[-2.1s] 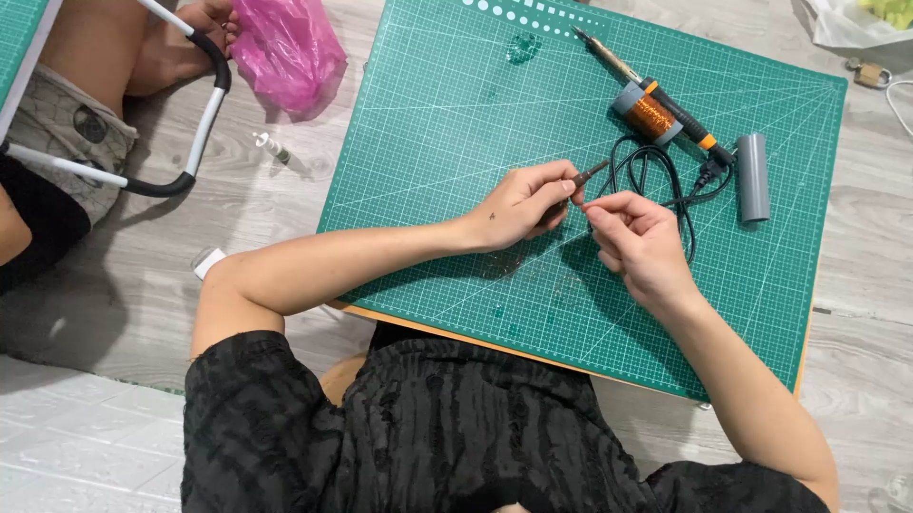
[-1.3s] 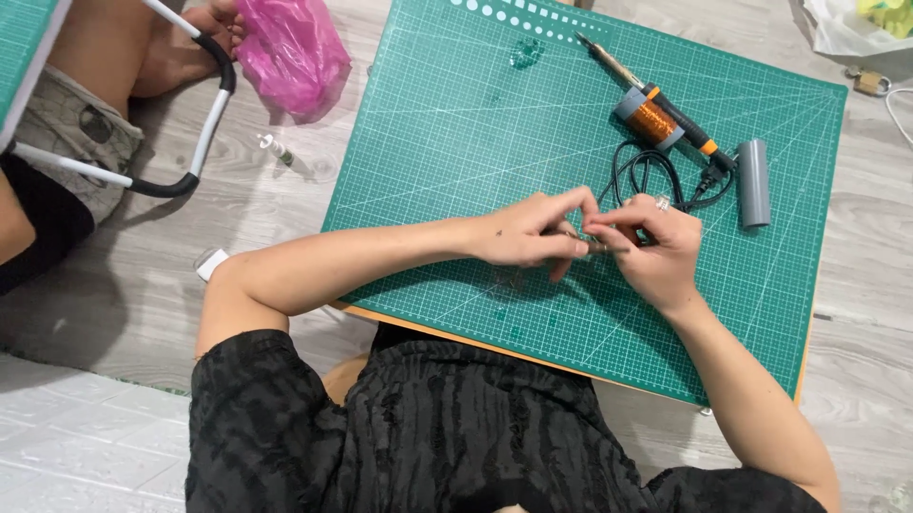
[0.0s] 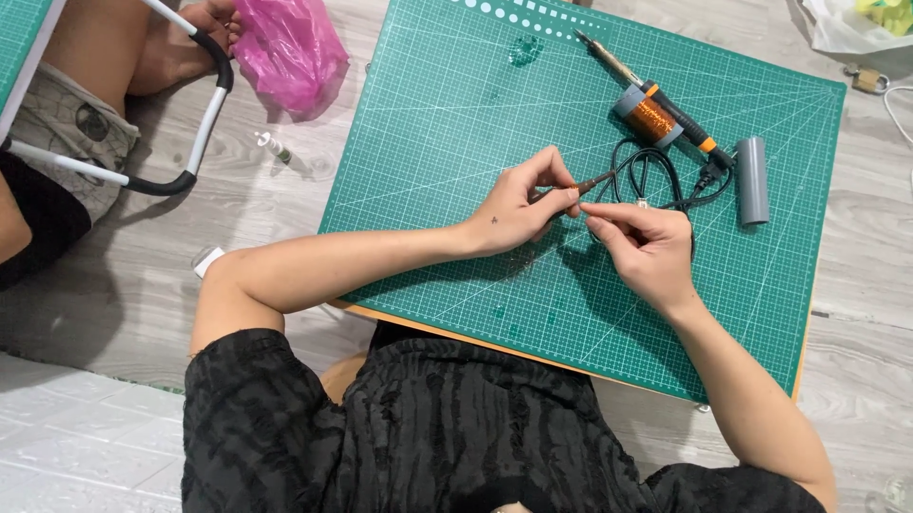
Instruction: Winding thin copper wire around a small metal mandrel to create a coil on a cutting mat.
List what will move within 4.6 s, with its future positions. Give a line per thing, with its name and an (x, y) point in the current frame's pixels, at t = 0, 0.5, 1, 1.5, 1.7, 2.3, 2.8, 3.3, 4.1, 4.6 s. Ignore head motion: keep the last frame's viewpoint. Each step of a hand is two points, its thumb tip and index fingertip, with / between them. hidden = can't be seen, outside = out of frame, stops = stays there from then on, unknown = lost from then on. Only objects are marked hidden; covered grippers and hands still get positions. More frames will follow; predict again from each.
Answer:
dark tapered metal mandrel: (573, 191) (573, 193) (569, 193) (570, 199) (570, 199) (575, 214) (579, 240) (575, 248) (579, 232) (577, 221)
thin copper wire: (581, 195) (575, 197) (575, 197) (574, 200) (574, 201) (580, 214) (585, 239) (580, 248) (586, 230) (586, 218)
left hand: (569, 190)/(570, 188) (569, 192)/(571, 189) (569, 195)/(573, 190) (572, 204)/(574, 195) (572, 205)/(572, 197) (572, 216)/(578, 208) (573, 231)/(584, 227) (564, 241)/(586, 224) (570, 234)/(582, 223) (567, 217)/(583, 208)
right hand: (591, 220)/(584, 209) (587, 226)/(577, 215) (582, 227)/(575, 215) (588, 223)/(579, 217) (590, 220)/(583, 214) (597, 218)/(591, 210) (594, 212)/(599, 213) (596, 217)/(610, 221) (648, 193)/(654, 216) (719, 165)/(693, 197)

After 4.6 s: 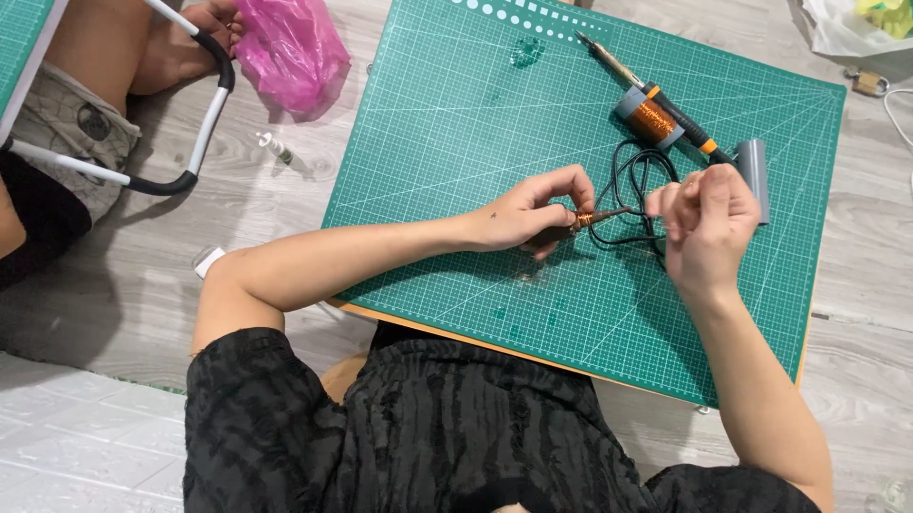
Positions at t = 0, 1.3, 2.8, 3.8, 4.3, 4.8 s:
dark tapered metal mandrel: (578, 222) (545, 136) (579, 195) (578, 252) (580, 250) (584, 243)
thin copper wire: (586, 219) (550, 203) (582, 196) (584, 251) (586, 250) (592, 243)
left hand: (568, 218)/(584, 210) (532, 131)/(542, 125) (565, 189)/(582, 172) (569, 248)/(585, 219) (575, 246)/(585, 242) (585, 237)/(591, 237)
right hand: (719, 167)/(693, 198) (630, 193)/(615, 200) (601, 208)/(586, 206) (599, 212)/(592, 213) (605, 213)/(603, 217) (612, 207)/(610, 210)

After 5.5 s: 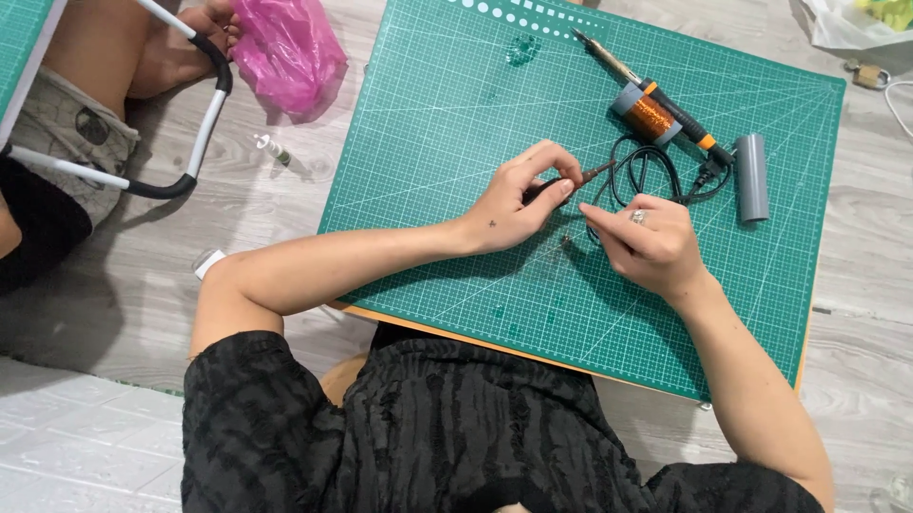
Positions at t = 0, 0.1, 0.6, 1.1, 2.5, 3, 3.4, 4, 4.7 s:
dark tapered metal mandrel: (572, 182) (572, 183) (584, 228) (587, 234) (573, 186) (588, 237) (586, 249) (585, 232) (566, 189)
thin copper wire: (578, 204) (578, 204) (590, 229) (592, 235) (579, 199) (594, 234) (592, 247) (592, 228) (578, 197)
left hand: (567, 175)/(582, 176) (564, 177)/(580, 177) (581, 214)/(591, 216) (587, 227)/(592, 224) (565, 170)/(572, 174) (584, 222)/(595, 200) (585, 245)/(594, 209) (585, 226)/(587, 226) (551, 180)/(564, 174)
right hand: (599, 207)/(582, 207) (600, 204)/(581, 205) (596, 222)/(584, 220) (599, 221)/(590, 221) (601, 200)/(588, 204) (605, 208)/(597, 210) (602, 212)/(607, 208) (605, 206)/(607, 205) (606, 199)/(596, 201)

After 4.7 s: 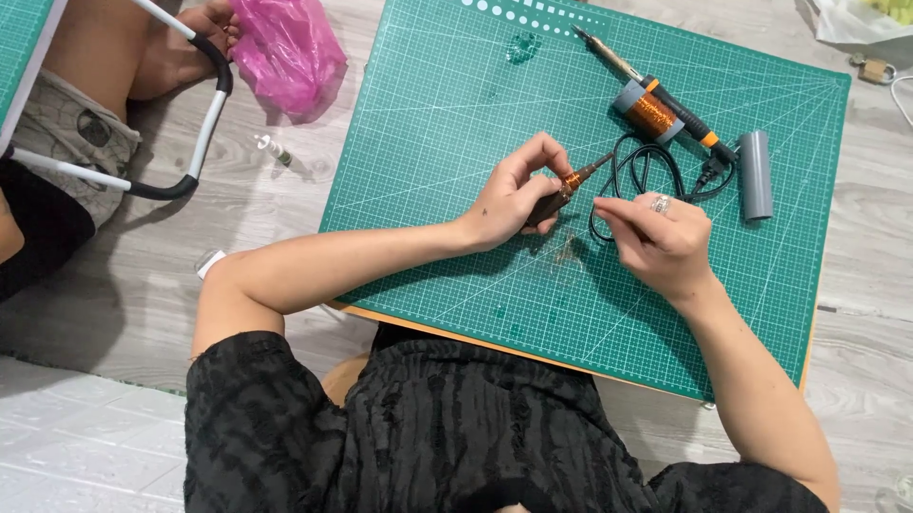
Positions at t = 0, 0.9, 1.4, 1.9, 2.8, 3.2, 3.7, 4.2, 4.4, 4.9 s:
dark tapered metal mandrel: (566, 188) (577, 230) (576, 239) (575, 246) (579, 234) (573, 185) (573, 183) (580, 206) (586, 230) (584, 245)
thin copper wire: (578, 197) (584, 230) (583, 239) (582, 248) (586, 237) (580, 205) (578, 205) (586, 206) (590, 230) (591, 243)
left hand: (551, 179)/(564, 173) (584, 239)/(580, 223) (570, 242)/(580, 233) (567, 253)/(575, 242) (573, 240)/(585, 233) (562, 182)/(576, 174) (565, 182)/(577, 164) (567, 198)/(590, 192) (577, 221)/(599, 220) (577, 241)/(596, 216)
right hand: (607, 198)/(596, 200) (603, 205)/(596, 208) (605, 208)/(602, 216) (608, 213)/(599, 218) (610, 222)/(601, 219) (610, 204)/(596, 208) (628, 210)/(590, 210) (617, 210)/(596, 211) (613, 214)/(589, 210) (602, 209)/(601, 209)

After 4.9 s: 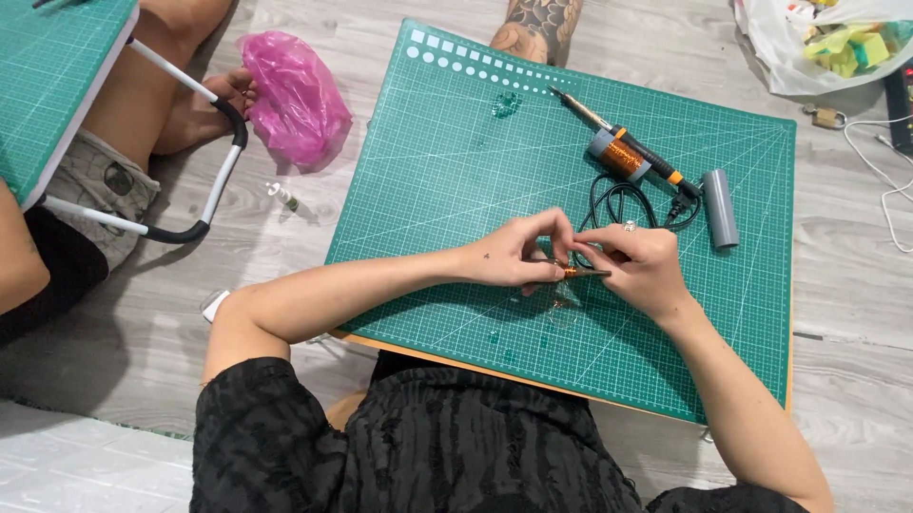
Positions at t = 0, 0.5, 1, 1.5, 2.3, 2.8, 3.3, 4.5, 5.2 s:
dark tapered metal mandrel: (565, 272) (563, 274) (560, 242) (550, 220) (564, 267) (563, 273) (565, 269) (558, 234) (553, 223)
thin copper wire: (571, 271) (568, 272) (568, 242) (557, 231) (570, 265) (569, 273) (570, 269) (564, 246) (560, 231)
left hand: (559, 269)/(574, 247) (557, 271)/(565, 263) (555, 237)/(561, 237) (539, 216)/(549, 213) (555, 259)/(570, 254) (556, 272)/(572, 242) (558, 269)/(573, 248) (553, 228)/(558, 227) (545, 217)/(552, 218)

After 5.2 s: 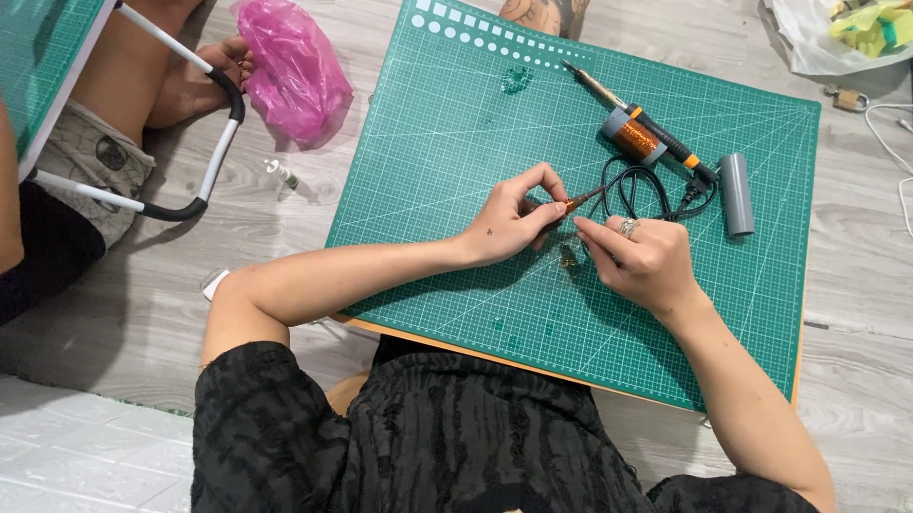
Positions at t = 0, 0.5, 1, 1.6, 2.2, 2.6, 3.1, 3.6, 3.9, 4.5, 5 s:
dark tapered metal mandrel: (565, 209) (567, 213) (571, 231) (571, 250) (572, 259) (574, 257) (562, 209) (577, 241) (577, 259) stops
thin copper wire: (572, 218) (573, 219) (576, 234) (577, 250) (578, 261) (580, 258) (576, 233) (582, 243) (584, 259) stops
left hand: (556, 202)/(564, 204) (560, 210)/(563, 205) (566, 235)/(568, 229) (561, 242)/(571, 242) (567, 259)/(578, 240) (572, 251)/(581, 249) (551, 195)/(569, 199) (568, 232)/(587, 199) (569, 249)/(590, 217) (567, 254)/(583, 236) (574, 255)/(586, 254)
right hand: (593, 222)/(584, 226) (593, 222)/(588, 228) (591, 228)/(583, 239) (589, 231)/(593, 232) (595, 227)/(605, 226) (600, 224)/(610, 227) (596, 219)/(591, 223) (601, 226)/(594, 223) (592, 227)/(591, 229) (593, 225)/(595, 228) (602, 217)/(598, 220)

